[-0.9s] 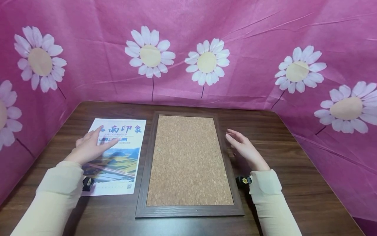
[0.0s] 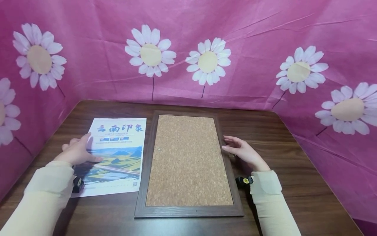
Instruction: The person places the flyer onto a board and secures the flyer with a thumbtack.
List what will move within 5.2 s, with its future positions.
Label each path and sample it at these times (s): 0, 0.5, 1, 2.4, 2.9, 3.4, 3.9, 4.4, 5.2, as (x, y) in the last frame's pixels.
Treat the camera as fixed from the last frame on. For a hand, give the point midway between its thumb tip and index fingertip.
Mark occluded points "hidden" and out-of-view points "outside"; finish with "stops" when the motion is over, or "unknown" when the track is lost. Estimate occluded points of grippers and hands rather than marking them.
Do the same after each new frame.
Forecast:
colorful printed flyer: (110, 155) (113, 154) (114, 145) (123, 94) (167, 117) (182, 132) (186, 144) (188, 150) (187, 150)
left hand: (95, 148) (87, 148) (91, 140) (93, 94) (142, 114) (159, 129) (165, 138) (167, 147) (164, 141)

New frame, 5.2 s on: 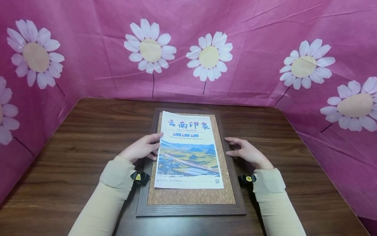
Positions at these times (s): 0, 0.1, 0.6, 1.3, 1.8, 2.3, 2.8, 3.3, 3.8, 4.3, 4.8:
small thumbtack: hidden hidden hidden (237, 151) (237, 151) (236, 152) (235, 153) (234, 153) (233, 134) (223, 121) (207, 109)
left hand: (165, 140) (165, 139) (164, 139) (154, 136) (152, 138) (154, 143) stops
right hand: (230, 146) (230, 147) (230, 146) (238, 139) (242, 144) (240, 151) (240, 154) (241, 153) (241, 133) (230, 118) (212, 108)

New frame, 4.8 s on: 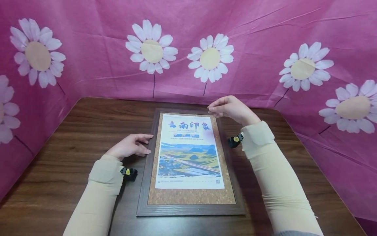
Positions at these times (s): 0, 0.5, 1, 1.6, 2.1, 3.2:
small thumbtack: (209, 109) (194, 110) (189, 118) stops
right hand: (213, 109) (199, 107) (193, 117) (191, 120) stops

